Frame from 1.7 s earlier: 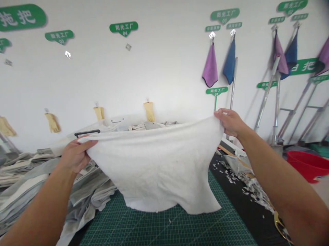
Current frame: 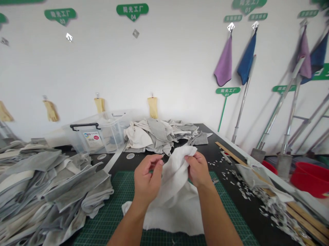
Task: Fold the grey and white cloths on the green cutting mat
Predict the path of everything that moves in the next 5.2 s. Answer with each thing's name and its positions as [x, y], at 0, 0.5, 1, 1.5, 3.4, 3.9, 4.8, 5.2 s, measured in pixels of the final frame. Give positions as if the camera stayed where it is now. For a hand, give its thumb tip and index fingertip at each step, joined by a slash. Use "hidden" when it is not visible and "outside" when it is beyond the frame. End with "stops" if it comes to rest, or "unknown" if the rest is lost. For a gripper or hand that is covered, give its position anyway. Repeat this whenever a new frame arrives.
white cloth: [172, 191] [174, 209] [183, 211] [183, 205] outside outside [167, 225] [165, 215]
left hand: [161, 163]/[161, 157] [171, 191]/[169, 189] [180, 211]/[180, 199] [145, 176]/[137, 179] outside [139, 213]/[143, 196] [137, 220]/[133, 208] [146, 202]/[141, 201]
right hand: [183, 157]/[179, 153] [186, 166]/[183, 165] [196, 168]/[194, 168] [206, 164]/[197, 159] outside [190, 205]/[186, 186] outside/[173, 220] [174, 239]/[170, 210]

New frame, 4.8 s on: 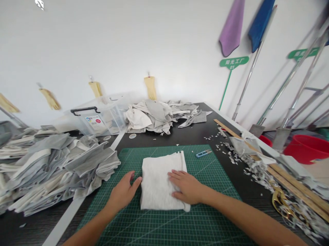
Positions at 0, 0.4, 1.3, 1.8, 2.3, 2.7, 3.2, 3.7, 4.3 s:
white cloth: [162, 181] [162, 175] [179, 177] [178, 178] [184, 179] [178, 175] [114, 160] [43, 144] [43, 147]
left hand: [139, 179]/[136, 172] [146, 168]/[143, 168] [180, 169]/[179, 164] [180, 175]/[179, 167] [179, 182]/[177, 173] [170, 190]/[174, 177] unknown
right hand: [173, 196]/[168, 179] [169, 190]/[166, 173] [195, 166]/[197, 159] [186, 172]/[190, 163] [183, 181]/[178, 172] [180, 178]/[176, 170] [180, 174]/[174, 171] [178, 173]/[173, 171] [176, 180]/[172, 177]

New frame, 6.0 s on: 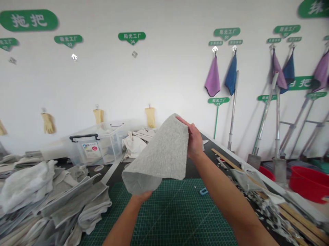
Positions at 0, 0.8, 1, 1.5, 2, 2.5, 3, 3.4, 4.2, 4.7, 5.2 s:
grey cloth: [160, 154] [159, 210] [165, 217] [166, 217] [164, 218] [162, 218] [151, 217] [155, 192] [155, 228] [159, 234] [164, 244]
right hand: [191, 123]/[176, 119] [149, 178]/[154, 167] [153, 182]/[157, 173] [175, 207]/[170, 199] [178, 218]/[171, 199] [177, 201]/[170, 195] [173, 170]/[177, 177] [178, 146]/[187, 157] [162, 191]/[159, 199] [162, 194]/[161, 202] [162, 200]/[168, 208]

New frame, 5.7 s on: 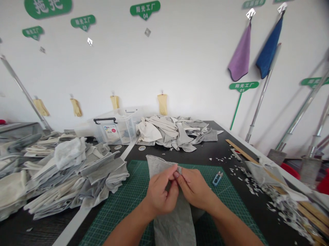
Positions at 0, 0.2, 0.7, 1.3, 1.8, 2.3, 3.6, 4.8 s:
grey cloth: [173, 208] [174, 208] [177, 213] [184, 219] [179, 207] [189, 217] hidden [174, 197]
left hand: [173, 184]/[176, 166] [162, 175]/[163, 160] [152, 173]/[154, 169] [145, 180]/[146, 183] [129, 194]/[128, 200] [143, 154]/[138, 158] unknown
right hand: [176, 176]/[176, 182] [181, 179]/[177, 182] [187, 182]/[190, 191] [198, 175]/[193, 175] [223, 175]/[227, 185] [203, 140]/[206, 151] unknown

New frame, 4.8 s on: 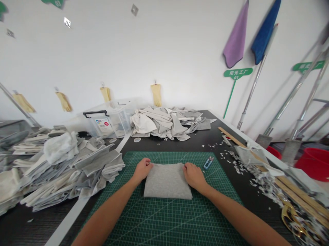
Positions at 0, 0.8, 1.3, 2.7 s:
left hand: [153, 164]/[151, 161] [173, 191]/[175, 173] [150, 163]/[148, 155] [151, 173]/[155, 174]
right hand: [185, 166]/[186, 168] [173, 205]/[170, 178] [171, 200]/[167, 193] [169, 207]/[164, 203]

